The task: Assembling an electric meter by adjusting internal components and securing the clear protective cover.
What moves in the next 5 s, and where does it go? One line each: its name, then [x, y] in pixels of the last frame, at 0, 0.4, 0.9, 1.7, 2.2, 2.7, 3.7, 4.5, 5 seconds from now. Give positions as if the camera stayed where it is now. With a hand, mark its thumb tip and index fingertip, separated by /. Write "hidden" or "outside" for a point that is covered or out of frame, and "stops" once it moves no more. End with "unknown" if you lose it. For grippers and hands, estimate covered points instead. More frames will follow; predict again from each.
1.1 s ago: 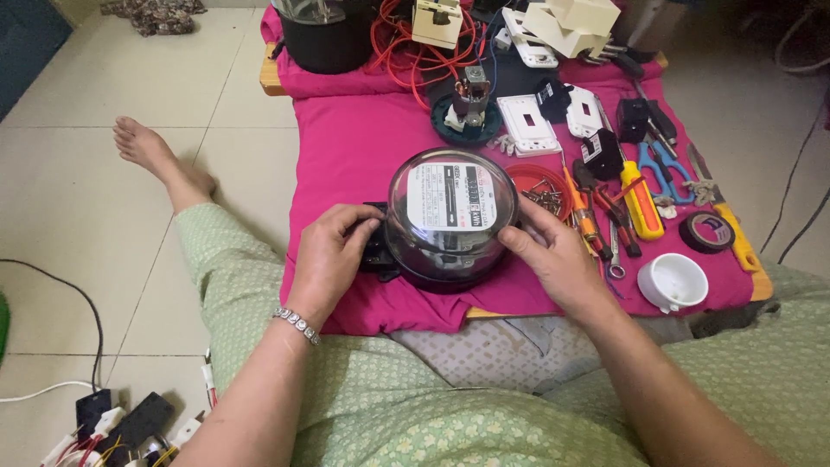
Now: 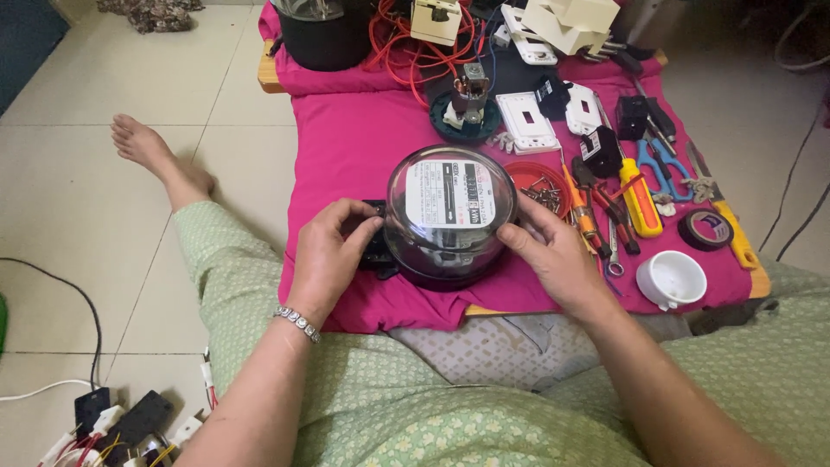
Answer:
right hand: [496, 233]/[507, 193] [497, 234]/[506, 193] [498, 234]/[508, 194] [499, 234]/[508, 194] [497, 235]/[506, 194] [498, 235]/[508, 193] [522, 234]/[524, 209] [519, 227]/[517, 210] [525, 223]/[517, 206]

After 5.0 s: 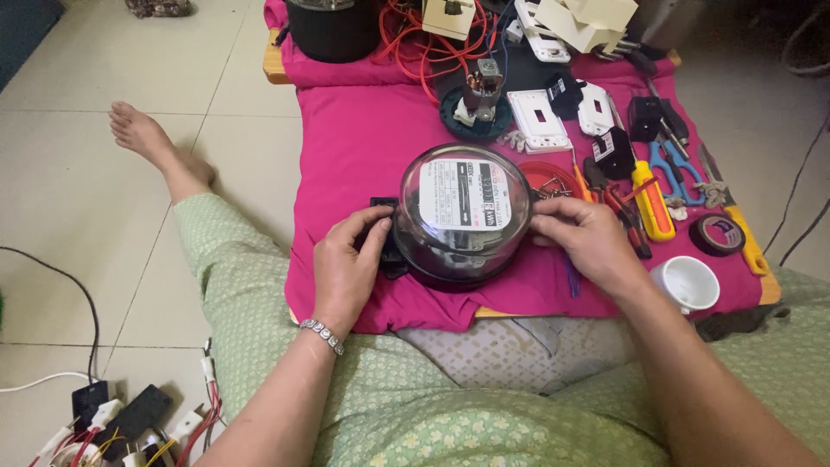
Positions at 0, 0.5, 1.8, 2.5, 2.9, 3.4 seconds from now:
right hand: [539, 222]/[530, 205] [535, 225]/[531, 209] [527, 223]/[525, 213] [534, 224]/[523, 212] [529, 226]/[525, 216] [537, 232]/[535, 223]

